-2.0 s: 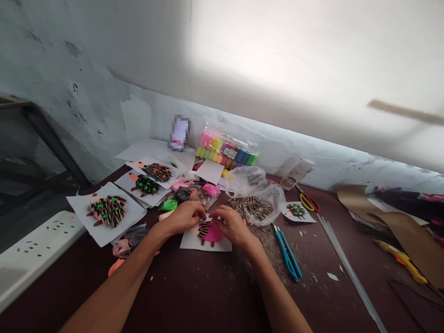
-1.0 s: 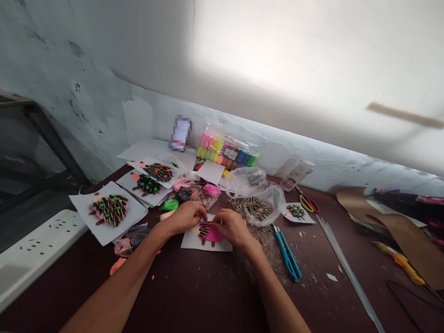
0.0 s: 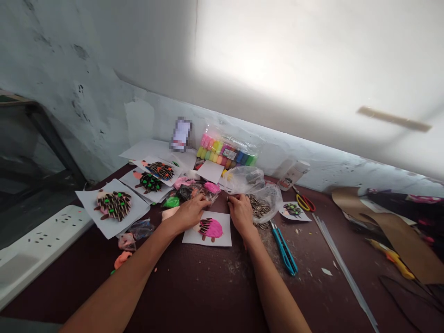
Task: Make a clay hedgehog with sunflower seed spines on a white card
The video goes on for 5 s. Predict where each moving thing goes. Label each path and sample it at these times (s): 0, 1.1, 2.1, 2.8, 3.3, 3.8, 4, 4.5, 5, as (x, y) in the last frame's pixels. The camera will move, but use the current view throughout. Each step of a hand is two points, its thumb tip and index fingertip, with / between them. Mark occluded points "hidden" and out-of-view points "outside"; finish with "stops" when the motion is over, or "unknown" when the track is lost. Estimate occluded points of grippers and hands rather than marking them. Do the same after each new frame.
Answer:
striped sunflower seed: hidden (225, 211) (213, 223) (211, 223) (210, 222) (210, 222) (209, 222) hidden hidden
left hand: (201, 208)/(212, 204) (201, 209)/(210, 208) (202, 209)/(210, 208) (200, 209)/(210, 208) (200, 212)/(205, 215) stops
right hand: (230, 202)/(226, 199) (228, 211)/(222, 205) (215, 222)/(212, 224) (212, 218)/(209, 223) (211, 219)/(208, 223) (212, 221)/(209, 227) (212, 221)/(209, 224) (231, 208)/(226, 208) (225, 200)/(222, 201)

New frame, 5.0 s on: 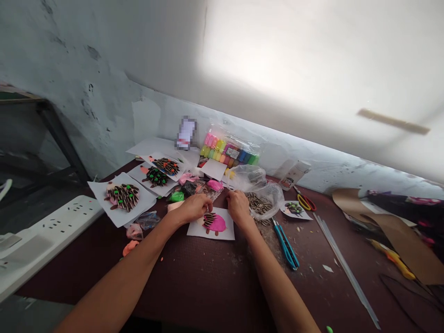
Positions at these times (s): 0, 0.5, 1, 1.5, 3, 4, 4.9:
striped sunflower seed: hidden (223, 210) (221, 217) (218, 222) (214, 222) hidden hidden
right hand: (228, 198)/(225, 199) (227, 210)/(222, 210) (224, 217)/(222, 220) (221, 220)/(217, 223) (218, 220)/(213, 222) (232, 213)/(229, 215) (244, 214)/(238, 210)

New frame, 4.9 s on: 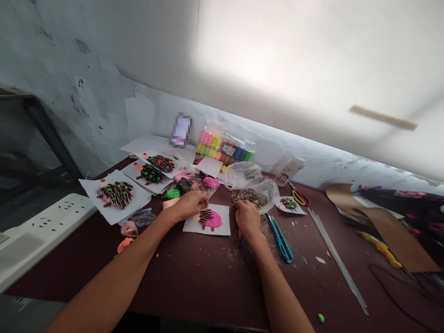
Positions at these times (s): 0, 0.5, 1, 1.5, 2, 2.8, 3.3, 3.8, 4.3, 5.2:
right hand: (240, 209)/(234, 205) (232, 207)/(226, 207) (218, 218)/(215, 220) (217, 217)/(214, 221) (214, 217)/(211, 220) (215, 218)/(211, 223) (218, 214)/(216, 217) (237, 202)/(232, 202) (234, 200)/(232, 201) (223, 208)/(222, 207)

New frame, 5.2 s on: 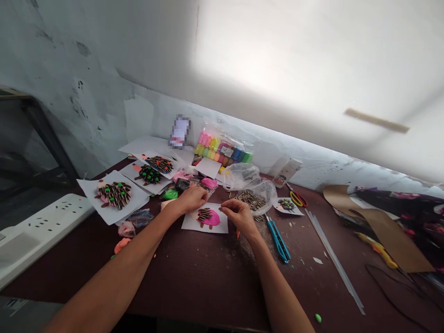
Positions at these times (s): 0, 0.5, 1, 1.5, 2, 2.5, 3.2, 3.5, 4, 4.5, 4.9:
striped sunflower seed: (219, 209) (212, 217) (209, 219) (209, 219) (208, 220) (208, 220) hidden hidden hidden hidden hidden
striped sunflower seed: hidden hidden hidden hidden hidden hidden hidden hidden hidden (219, 212) (212, 219)
right hand: (221, 209)/(220, 208) (215, 217)/(213, 219) (213, 220)/(211, 223) (212, 219)/(210, 223) (213, 219)/(210, 225) (212, 219)/(209, 225) (236, 205)/(231, 205) (234, 202)/(231, 201) (235, 200)/(233, 202) (223, 212)/(221, 213) (215, 220)/(212, 224)

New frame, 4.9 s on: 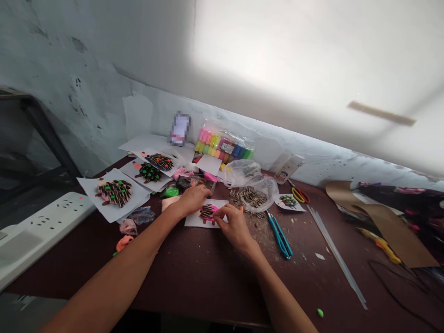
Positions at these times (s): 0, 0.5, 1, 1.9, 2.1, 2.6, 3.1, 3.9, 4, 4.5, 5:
striped sunflower seed: hidden hidden hidden hidden hidden hidden (230, 188) (214, 204) stops
right hand: (216, 217)/(213, 221) (214, 217)/(211, 219) (213, 218)/(210, 221) (227, 207)/(224, 209) (235, 199)/(231, 199) (231, 194)/(230, 193) (233, 193)/(229, 190) (218, 204)/(214, 205) stops

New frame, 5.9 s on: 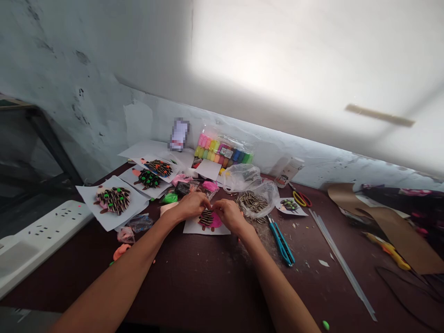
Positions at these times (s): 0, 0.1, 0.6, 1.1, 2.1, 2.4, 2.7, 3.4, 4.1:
striped sunflower seed: hidden hidden hidden hidden (223, 200) (220, 210) (218, 212) (215, 212) (214, 212)
right hand: (216, 209)/(209, 209) (216, 209)/(209, 209) (222, 204)/(217, 205) (230, 194)/(226, 192) (226, 199)/(223, 199) (223, 209)/(222, 211) (222, 213)/(219, 212) (220, 212)/(216, 212) (218, 212)/(214, 214)

